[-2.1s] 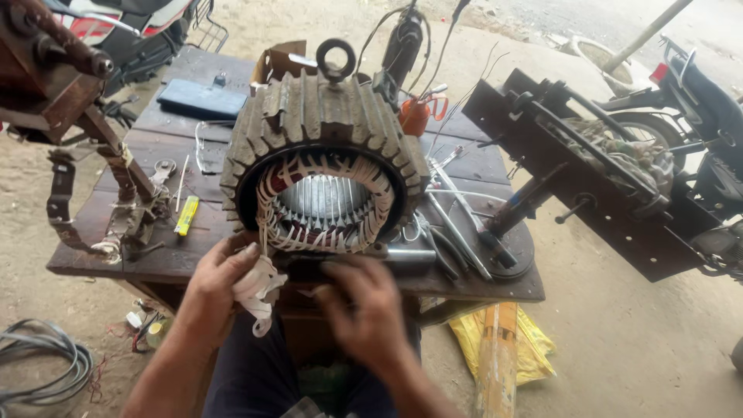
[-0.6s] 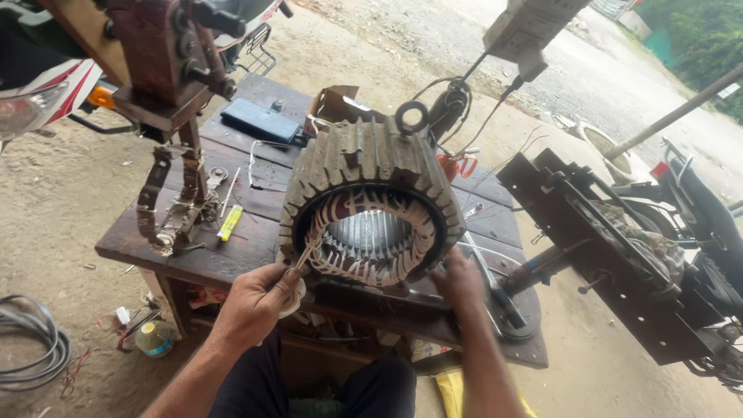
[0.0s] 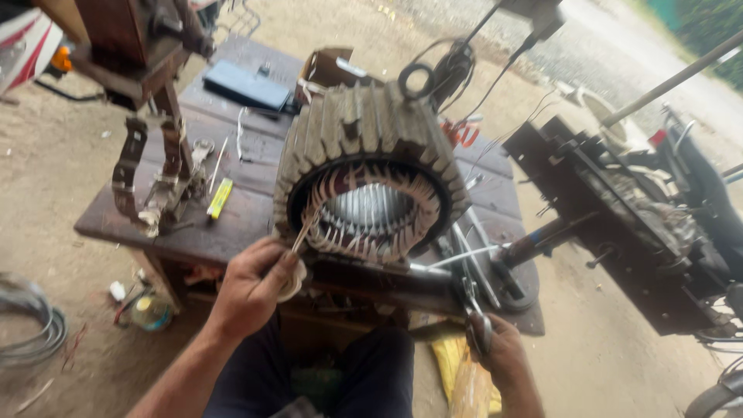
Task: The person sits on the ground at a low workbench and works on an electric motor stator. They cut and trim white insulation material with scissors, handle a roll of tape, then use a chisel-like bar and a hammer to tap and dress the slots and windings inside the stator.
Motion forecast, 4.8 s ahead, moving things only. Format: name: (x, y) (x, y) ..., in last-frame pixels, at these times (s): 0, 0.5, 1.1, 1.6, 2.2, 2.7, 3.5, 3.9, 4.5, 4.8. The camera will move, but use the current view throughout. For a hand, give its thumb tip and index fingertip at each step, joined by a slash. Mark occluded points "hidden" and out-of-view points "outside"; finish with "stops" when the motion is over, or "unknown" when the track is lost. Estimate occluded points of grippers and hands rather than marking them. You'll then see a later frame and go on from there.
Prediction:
roll of white cotton tape: (291, 279) (283, 276) (285, 274) (288, 273) (187, 312) (232, 339) (273, 322) (232, 312) (293, 336) (311, 349)
large metal scissors: (474, 313) (415, 335) (359, 317) (365, 274) (404, 320) (467, 279) (463, 242) stops
left hand: (293, 256)/(299, 269) (289, 253)/(293, 270) (289, 254)/(292, 267) (293, 253)/(296, 266) (179, 288)/(194, 296) (234, 311)/(236, 314) (253, 288)/(256, 287) (243, 311)/(232, 287) (320, 339)/(289, 268) (329, 353)/(295, 281)
right hand: (479, 316)/(469, 329) (450, 393)/(398, 378) (386, 358)/(368, 353) (406, 305)/(377, 308) (416, 383)/(400, 369) (463, 308)/(472, 313) (302, 370)/(295, 336) (406, 356)/(404, 340) (371, 376)/(382, 333) (305, 370)/(314, 326)

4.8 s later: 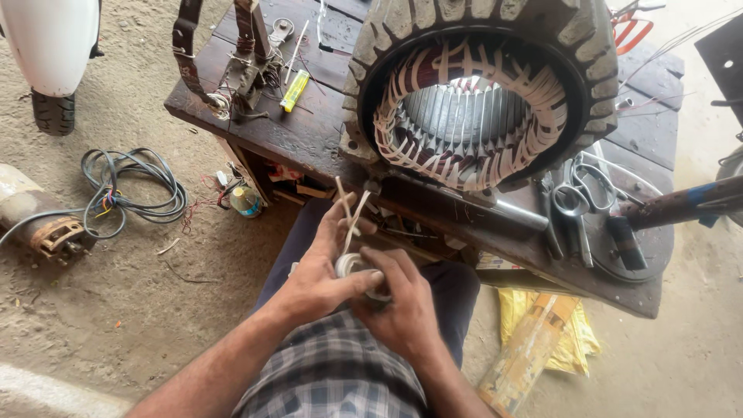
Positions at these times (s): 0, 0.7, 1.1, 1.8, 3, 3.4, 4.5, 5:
roll of white cotton tape: (358, 272) (401, 272) (365, 322) (307, 406) (273, 358) outside outside (267, 383)
left hand: (375, 281)/(353, 196) (285, 274)/(281, 252) (368, 336)/(368, 281) (300, 381)/(325, 352) (269, 388)/(248, 345) outside outside (265, 386)/(249, 377)
right hand: (349, 291)/(365, 249) (398, 296)/(417, 259) (347, 357)/(377, 287) outside outside (347, 368)/(352, 361) outside outside

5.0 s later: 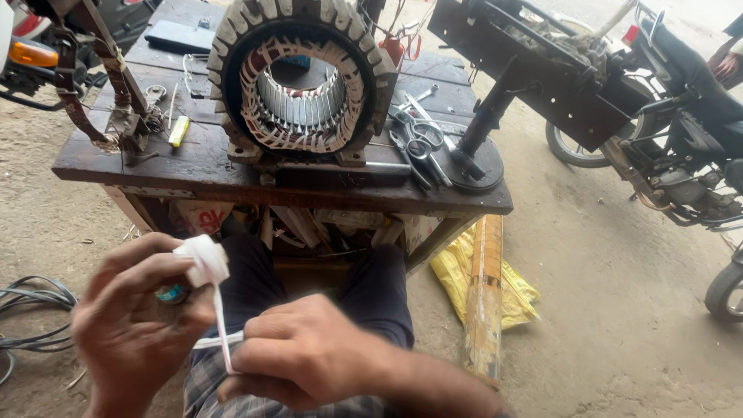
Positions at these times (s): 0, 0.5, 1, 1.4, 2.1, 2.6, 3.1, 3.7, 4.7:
roll of white cotton tape: (202, 261) (174, 264) (220, 298) (287, 325) (261, 309) (217, 281) (234, 279) (239, 296) (296, 248)
left hand: (205, 285)/(186, 258) (180, 296)/(146, 265) (213, 327)/(190, 294) (286, 350)/(286, 329) (260, 336)/(251, 313) (210, 304)/(189, 277) (216, 287)/(208, 256) (122, 127)/(104, 137) (216, 257)/(227, 254)
right hand: (235, 389)/(263, 373) (220, 357)/(228, 353) (235, 300)/(234, 296) (303, 271)/(313, 271) (268, 231)/(267, 239) (235, 300)/(236, 294) (228, 302)/(227, 262) (238, 323)/(232, 278) (295, 268)/(296, 227)

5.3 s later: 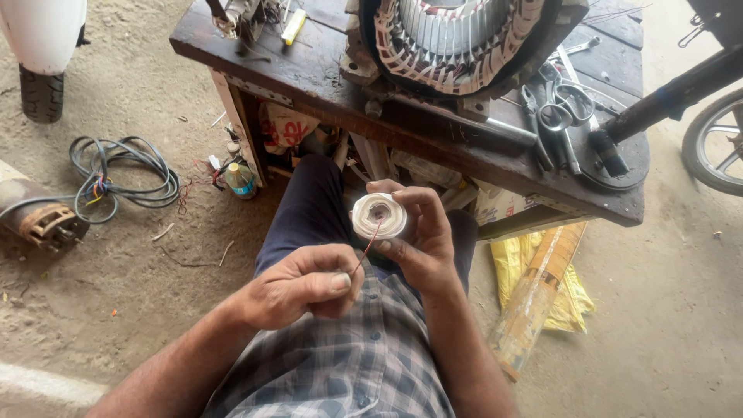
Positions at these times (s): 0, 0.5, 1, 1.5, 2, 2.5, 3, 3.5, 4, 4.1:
roll of white cotton tape: (378, 217) (368, 217) (366, 211) (354, 219) (349, 218) (321, 198) (340, 230) (351, 243) (344, 240) (345, 241)
short piece of copper wire: (367, 248) (353, 237) (352, 232) (357, 242) (363, 252) (362, 244) (360, 235) (359, 226) (364, 253) (364, 257)
left hand: (340, 280)/(345, 295) (340, 248)/(345, 266) (344, 242)/(351, 251) (360, 259)/(357, 218) (349, 232)/(345, 218) (313, 201)/(317, 193) (338, 225)/(344, 224) (344, 247)/(354, 223) (353, 258)/(348, 239) (351, 256)/(349, 242)
right hand: (379, 246)/(396, 198) (359, 243)/(384, 197) (361, 228)/(378, 193) (359, 237)/(364, 197) (353, 238)/(361, 195) (332, 249)/(334, 224) (338, 258)/(339, 250) (363, 231)/(364, 223) stops

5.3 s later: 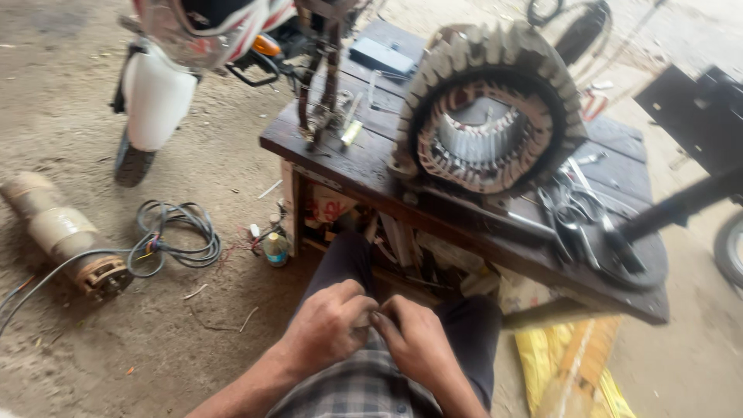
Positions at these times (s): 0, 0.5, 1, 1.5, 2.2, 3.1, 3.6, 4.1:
roll of white cotton tape: hidden (352, 329) (329, 382) (345, 350) (384, 315) (386, 325) (396, 319) (394, 314)
short piece of copper wire: hidden hidden hidden hidden (388, 309) (388, 325) (390, 319) (391, 313)
left hand: (368, 323)/(372, 306) (352, 343)/(366, 302) (329, 390)/(396, 340) (343, 344)/(388, 296) (382, 335)/(383, 247) (372, 336)/(385, 253) (372, 311)/(382, 265) (382, 316)/(383, 271)
right hand: (374, 316)/(383, 319) (370, 342)/(377, 336) (360, 391)/(363, 378) (376, 341)/(369, 332) (378, 345)/(389, 286) (368, 355)/(384, 302) (383, 332)/(397, 302) (373, 331)/(396, 289)

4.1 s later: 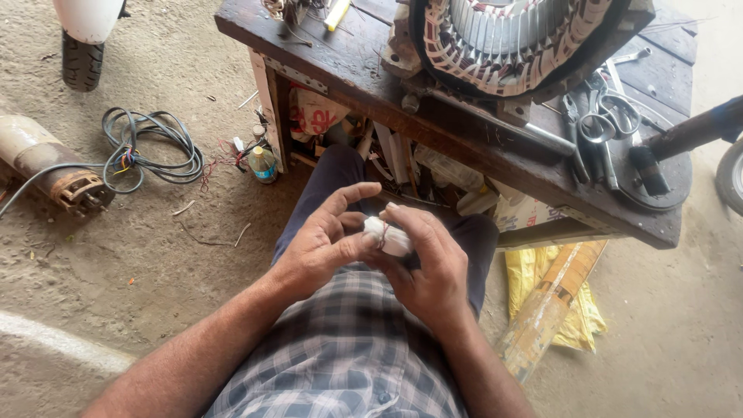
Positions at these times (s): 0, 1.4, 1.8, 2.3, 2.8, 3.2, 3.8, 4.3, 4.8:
roll of white cotton tape: (387, 237) (333, 192) (280, 145) (276, 96) (377, 29) (380, 243) (376, 154) (362, 19) (374, 13)
left hand: (372, 239)/(375, 188) (309, 195)/(320, 179) (286, 166)/(264, 140) (287, 114)/(276, 62) (384, 42)/(385, 7) (374, 252)/(378, 245) (380, 167)/(376, 139) (375, 33)/outside (397, 50)/(393, 41)
right hand: (362, 254)/(389, 209) (362, 253)/(383, 200) (359, 269)/(362, 228) (362, 271)/(364, 237) (383, 235)/(380, 230) (383, 265)/(386, 246) (386, 263)/(393, 246) (385, 260)/(390, 244) (414, 241)/(417, 228)

